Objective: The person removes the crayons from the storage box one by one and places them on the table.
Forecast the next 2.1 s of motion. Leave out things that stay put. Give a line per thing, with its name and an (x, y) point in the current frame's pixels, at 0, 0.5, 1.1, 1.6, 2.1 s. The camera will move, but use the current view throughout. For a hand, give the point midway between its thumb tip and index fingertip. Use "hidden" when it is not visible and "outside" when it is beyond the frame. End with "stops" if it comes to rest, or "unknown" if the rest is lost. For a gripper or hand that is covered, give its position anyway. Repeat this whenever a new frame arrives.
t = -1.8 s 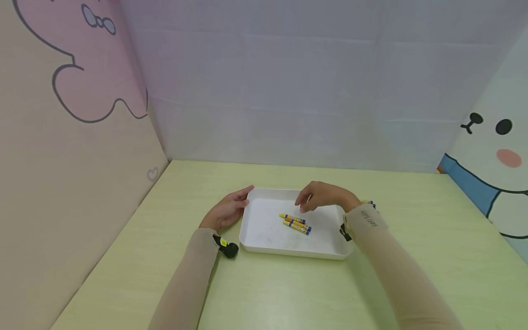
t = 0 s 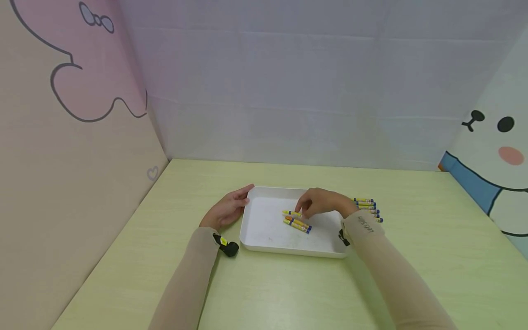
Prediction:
bright yellow crayon: (295, 214) (301, 208) (314, 206) (327, 204) (341, 204)
right hand: (299, 217) (306, 211) (319, 208) (331, 206) (346, 206)

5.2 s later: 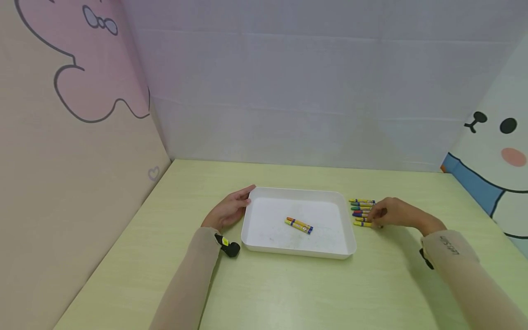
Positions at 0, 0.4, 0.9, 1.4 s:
right hand: (368, 223) (361, 214) (345, 203) (327, 203)

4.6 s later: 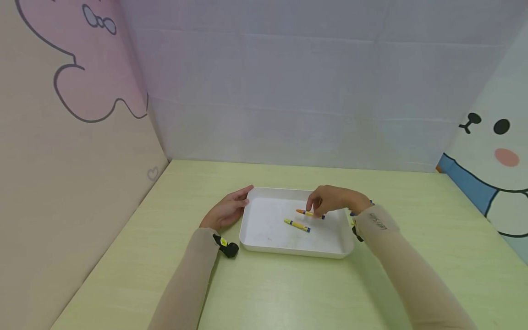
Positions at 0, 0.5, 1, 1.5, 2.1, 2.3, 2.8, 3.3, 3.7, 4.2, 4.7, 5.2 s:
orange crayon: (310, 214) (325, 214) (340, 210) (356, 210) (364, 219) (364, 224) stops
right hand: (311, 216) (325, 215) (340, 212) (355, 210) (362, 219) (363, 224) (363, 228) (363, 228) (363, 228) (360, 221) (346, 207) (323, 203)

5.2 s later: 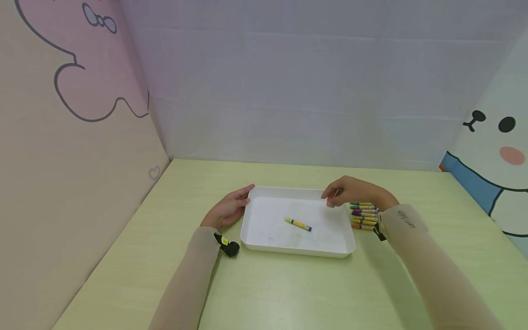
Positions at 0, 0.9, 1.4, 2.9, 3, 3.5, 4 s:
pale yellow crayon: (299, 225) (299, 225) (299, 225) (308, 218) (310, 217) (322, 214) (336, 213)
right hand: (324, 202) (302, 215) (298, 224) (307, 219) (309, 218) (322, 216) (335, 214)

